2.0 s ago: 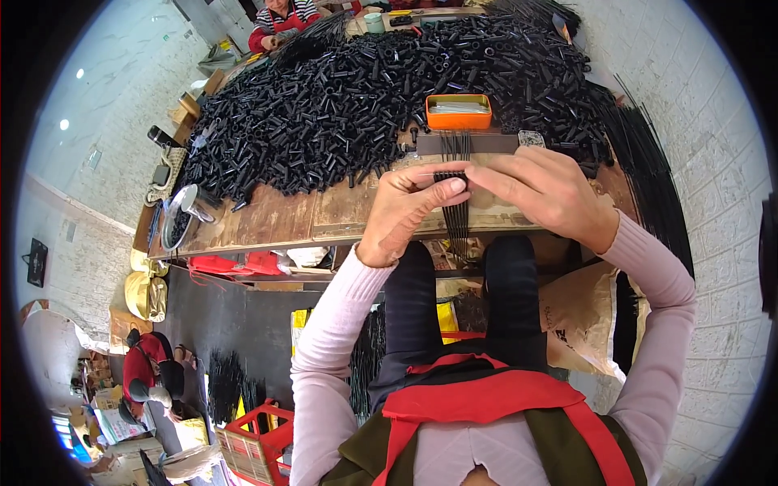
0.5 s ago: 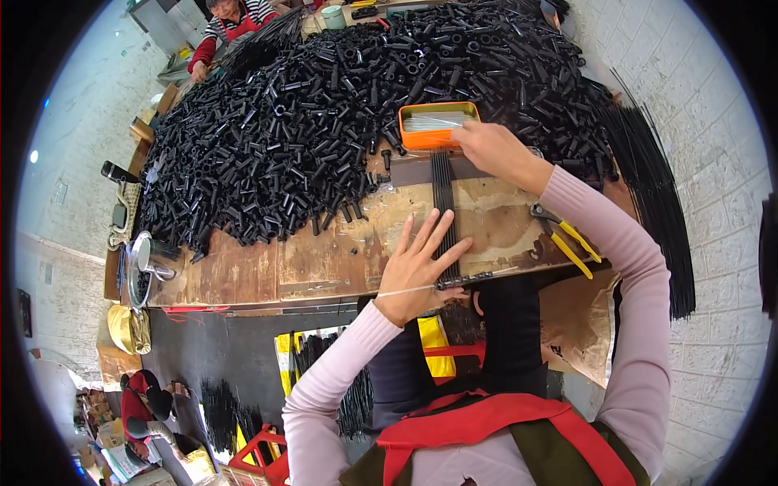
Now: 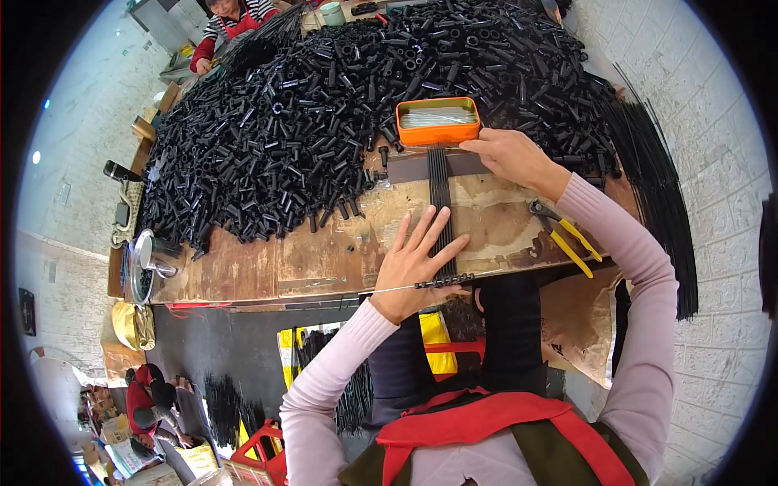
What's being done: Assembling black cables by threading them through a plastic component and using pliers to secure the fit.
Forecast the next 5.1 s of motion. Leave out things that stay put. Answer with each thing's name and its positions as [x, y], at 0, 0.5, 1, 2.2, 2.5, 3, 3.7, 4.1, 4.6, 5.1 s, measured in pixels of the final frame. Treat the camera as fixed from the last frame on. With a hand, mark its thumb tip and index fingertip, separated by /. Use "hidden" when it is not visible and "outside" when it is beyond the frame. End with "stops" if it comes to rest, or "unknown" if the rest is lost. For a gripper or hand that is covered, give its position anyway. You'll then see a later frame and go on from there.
bundle of thin black rods: [442, 210] [441, 212] [440, 211] [444, 216] [439, 263] stops
thin silver wire: [421, 284] [418, 284] [461, 259] [451, 265] [437, 376] [433, 381] [427, 388] [431, 385] [432, 385] [432, 369]
thin silver wire: [441, 116] [443, 117] [444, 117] hidden hidden hidden [427, 152] stops
right hand: [487, 155]/[466, 144] [472, 150]/[462, 147] [453, 147]/[446, 140] [441, 110]/[440, 107] [450, 121]/[450, 118] [451, 109]/[448, 109] [464, 153]/[448, 148] [466, 151]/[450, 149] [453, 149]/[443, 145] [458, 146]/[449, 137]

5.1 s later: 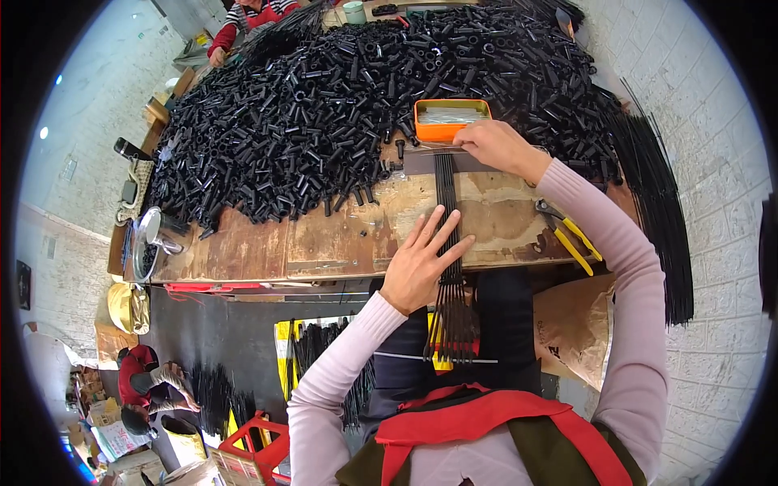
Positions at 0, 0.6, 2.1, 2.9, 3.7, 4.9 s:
bundle of thin black rods: [450, 258] [494, 204] [478, 283] [479, 309] [469, 320] [456, 296]
thin silver wire: [435, 358] hidden hidden hidden [468, 305] [452, 281]
thin silver wire: [435, 148] hidden hidden hidden [469, 298] [451, 275]
left hand: [438, 265]/[476, 234] [466, 176]/[473, 178] [468, 355]/[471, 337] [459, 233]/[471, 236] [420, 255]/[446, 251] [381, 123]/[392, 113]
right hand: [470, 147]/[461, 138] [485, 262]/[470, 265] [476, 309]/[463, 322] [474, 317]/[464, 308] [462, 329]/[455, 322] [449, 304]/[441, 301]

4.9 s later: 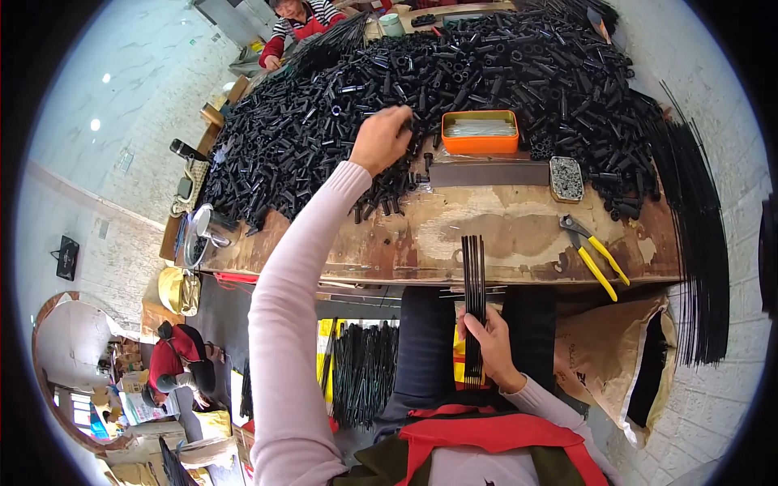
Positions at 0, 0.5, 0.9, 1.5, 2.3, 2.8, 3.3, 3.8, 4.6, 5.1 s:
bundle of thin black rods: [474, 310] [472, 314] [471, 365] [464, 441] [466, 445] stops
thin silver wire: [472, 294] [465, 313] [459, 328] [449, 351] stops
thin silver wire: [472, 288] [465, 306] [460, 321] [450, 343] [459, 343] stops
short black plastic sleeve: hidden hidden hidden [396, 315] [428, 339] [431, 338] [428, 336] [432, 337] [429, 337] [434, 344]
long black flanged plastic sleeve: [406, 125] [411, 164] outside [385, 345] [396, 351] [395, 352] [395, 348] [396, 351] stops
left hand: [410, 135]/[420, 125] [429, 174]/[425, 163] [499, 463]/[513, 445] [395, 319]/[407, 319] [419, 343]/[434, 336] [420, 343]/[428, 321] [420, 342]/[431, 331] [421, 345]/[431, 324] [421, 346]/[433, 331] [426, 352]/[437, 336]
right hand: [466, 317]/[459, 314] [467, 317]/[456, 313] [456, 369]/[451, 357] [450, 386]/[449, 379] stops

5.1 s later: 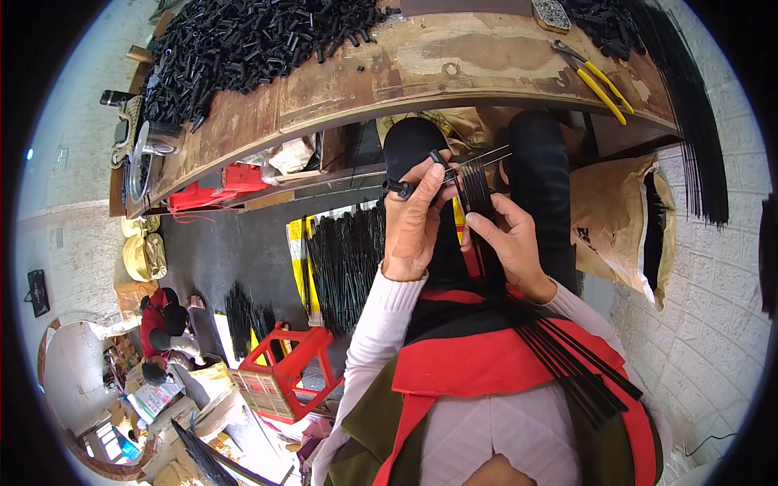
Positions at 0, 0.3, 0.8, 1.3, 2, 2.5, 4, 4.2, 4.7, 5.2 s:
thin silver wire: [467, 163] [465, 163] [460, 169] [460, 165] [460, 179] [459, 175] [461, 173] [461, 173] [465, 172] [468, 175]
long black flanged plastic sleeve: [399, 188] [396, 188] [394, 198] [397, 189] [398, 196] [399, 193] [411, 191] stops
left hand: [435, 172]/[441, 157] [434, 173]/[440, 159] [443, 188]/[439, 164] [448, 182]/[443, 159] [447, 192]/[445, 167] [442, 192]/[442, 164] [439, 184]/[450, 177] [437, 185]/[454, 181] [442, 185]/[447, 178] [442, 185]/[454, 181]
right hand: [469, 217]/[466, 211] [467, 218]/[465, 211] [465, 223]/[462, 214] [470, 204]/[464, 193] [469, 214]/[464, 208] [472, 214]/[461, 211] [468, 213]/[459, 208] [467, 215]/[458, 210] [470, 213]/[461, 204] [470, 215]/[461, 204]

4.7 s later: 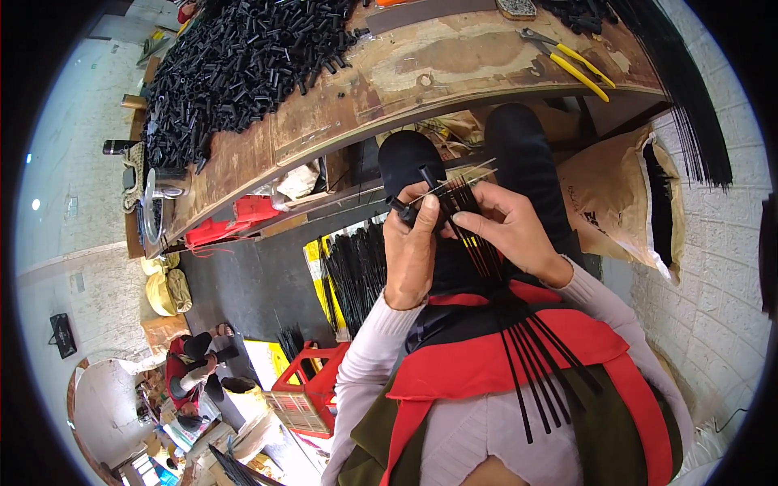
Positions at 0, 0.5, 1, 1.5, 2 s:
long black flanged plastic sleeve: [402, 210] [403, 211] [400, 218] [398, 204] [412, 159]
left hand: [429, 196]/[435, 188] [428, 198]/[441, 190] [430, 209]/[440, 198] [419, 188]/[439, 160] [428, 182]/[440, 148]

